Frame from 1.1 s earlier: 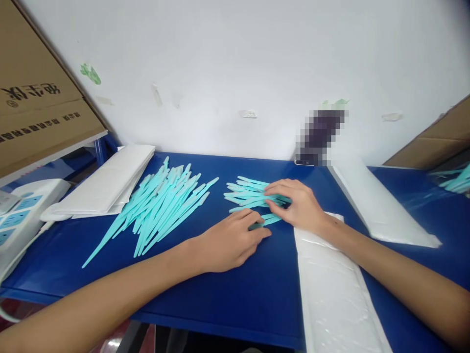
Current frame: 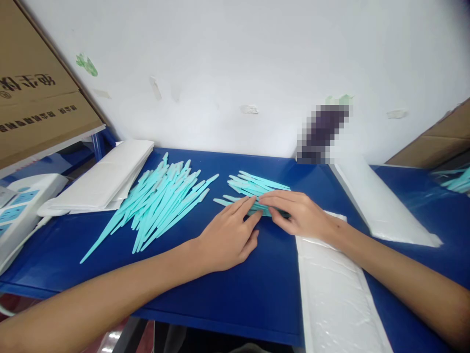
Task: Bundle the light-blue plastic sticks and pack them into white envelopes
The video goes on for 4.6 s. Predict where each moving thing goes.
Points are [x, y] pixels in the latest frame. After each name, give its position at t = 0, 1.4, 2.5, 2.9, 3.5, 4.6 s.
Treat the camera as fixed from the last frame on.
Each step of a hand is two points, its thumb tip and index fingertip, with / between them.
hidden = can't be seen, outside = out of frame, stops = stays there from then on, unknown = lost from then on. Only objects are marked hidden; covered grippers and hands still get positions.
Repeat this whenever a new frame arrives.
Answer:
left hand: [260, 232]/[264, 212] [251, 237]/[258, 201] [255, 236]/[261, 198] [254, 236]/[258, 199] [253, 238]/[263, 204] [253, 238]/[263, 203]
right hand: [270, 210]/[256, 208] [266, 205]/[255, 198] [270, 209]/[260, 209] [268, 203]/[257, 199] [266, 205]/[258, 192] [265, 201]/[259, 188]

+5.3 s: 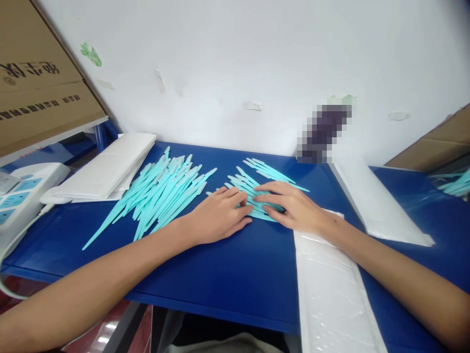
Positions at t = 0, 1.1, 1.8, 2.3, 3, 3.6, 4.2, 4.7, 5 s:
bundle of light-blue plastic sticks: [255, 198] [252, 196] [251, 198] [252, 199] [253, 204] [253, 206] [253, 206] [247, 206] [245, 204]
left hand: [250, 219]/[250, 211] [246, 218]/[253, 218] [246, 215]/[244, 216] [247, 216]/[247, 215] [251, 224]/[257, 206] [250, 225]/[257, 202] [252, 227]/[259, 187] [253, 219]/[247, 194] [252, 211]/[236, 199]
right hand: [264, 207]/[252, 203] [262, 208]/[251, 203] [262, 209]/[250, 203] [264, 207]/[251, 201] [264, 203]/[252, 196] [264, 206]/[252, 198] [264, 203]/[254, 188] [256, 220]/[251, 210] [263, 212]/[246, 204]

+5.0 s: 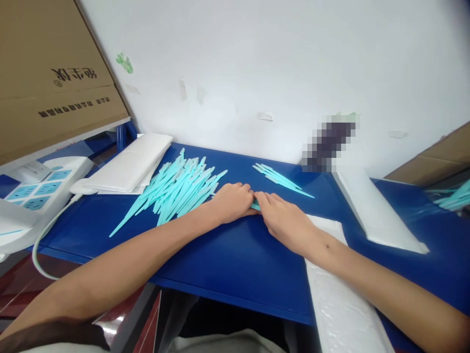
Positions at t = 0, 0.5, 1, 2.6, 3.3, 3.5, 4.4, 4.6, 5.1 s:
bundle of light-blue plastic sticks: [256, 205] [259, 204] [254, 191] hidden [292, 214] [294, 226] [281, 221] [289, 232] [332, 218]
white padded envelope: [342, 292] [342, 292] [342, 292] [342, 292] [241, 284] [233, 286] [211, 270] [210, 277] [257, 282]
left hand: [262, 211]/[246, 201] [251, 210]/[245, 204] [258, 185]/[265, 151] [396, 251]/[361, 244] [270, 235]/[271, 230] [276, 240]/[273, 240] [256, 260]/[272, 252] [254, 270]/[276, 248] [295, 272]/[310, 234]
right hand: [273, 213]/[257, 205] [261, 209]/[258, 207] [256, 198]/[260, 202] unknown

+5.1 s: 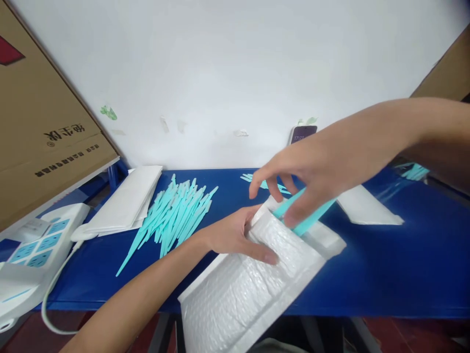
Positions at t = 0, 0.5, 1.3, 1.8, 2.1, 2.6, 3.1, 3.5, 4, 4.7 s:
bundle of light-blue plastic sticks: [301, 215] [261, 158] hidden hidden hidden hidden hidden hidden hidden hidden
white padded envelope: [253, 284] [261, 226] [268, 217] [336, 189] [363, 178] [357, 191] stops
bundle of light-blue plastic sticks: [264, 183] [264, 183] [264, 183] [264, 183] [264, 183] [264, 183] [256, 186] [265, 215] [270, 215] [279, 202]
left hand: [279, 268]/[289, 232] [272, 208]/[262, 168] [238, 182]/[239, 169] [210, 196]/[205, 186] [208, 197]/[205, 192] [194, 192]/[192, 203] [188, 200]/[184, 213] [197, 205]/[207, 199] [203, 211]/[213, 201] [239, 220]/[246, 209]
right hand: [259, 163]/[260, 164] [286, 110]/[263, 133] [278, 206]/[268, 211] unknown

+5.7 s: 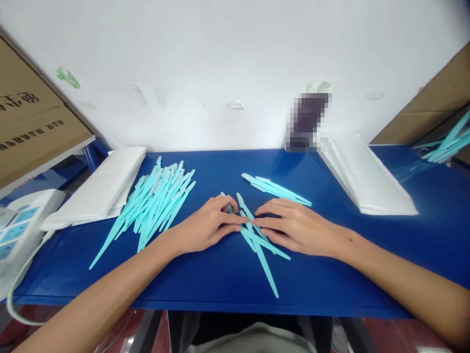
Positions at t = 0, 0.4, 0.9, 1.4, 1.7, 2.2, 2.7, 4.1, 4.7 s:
bundle of light-blue plastic sticks: [275, 189] [275, 189] [275, 189] [264, 202] [261, 206] [259, 206] [249, 203] [258, 188] [258, 187]
left hand: [240, 227]/[253, 223] [239, 225]/[263, 223] [234, 235]/[249, 222] [233, 221]/[253, 220] [242, 217]/[260, 205] [242, 218]/[258, 206] [241, 213]/[249, 199] [191, 193]/[193, 181] [240, 230]/[255, 221]
right hand: [265, 230]/[251, 225] [269, 221]/[263, 216] [264, 241]/[252, 222] [277, 206]/[262, 196] [277, 205]/[266, 195] [275, 204]/[264, 196] [260, 221]/[247, 197] [272, 206]/[257, 192] [270, 206]/[255, 191]

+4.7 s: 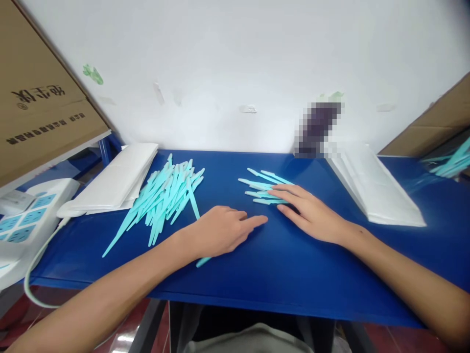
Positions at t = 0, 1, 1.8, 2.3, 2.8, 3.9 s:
bundle of light-blue plastic sticks: [269, 188] [265, 209] [256, 209] [287, 167] hidden hidden
left hand: [249, 229]/[263, 221] [259, 225]/[254, 210] [259, 225]/[262, 195] [235, 211]/[241, 165] [366, 82]/[367, 90] [341, 129]/[325, 165]
right hand: [280, 207]/[265, 192] [273, 211]/[264, 207] [267, 211]/[258, 203] [271, 183]/[278, 183] unknown

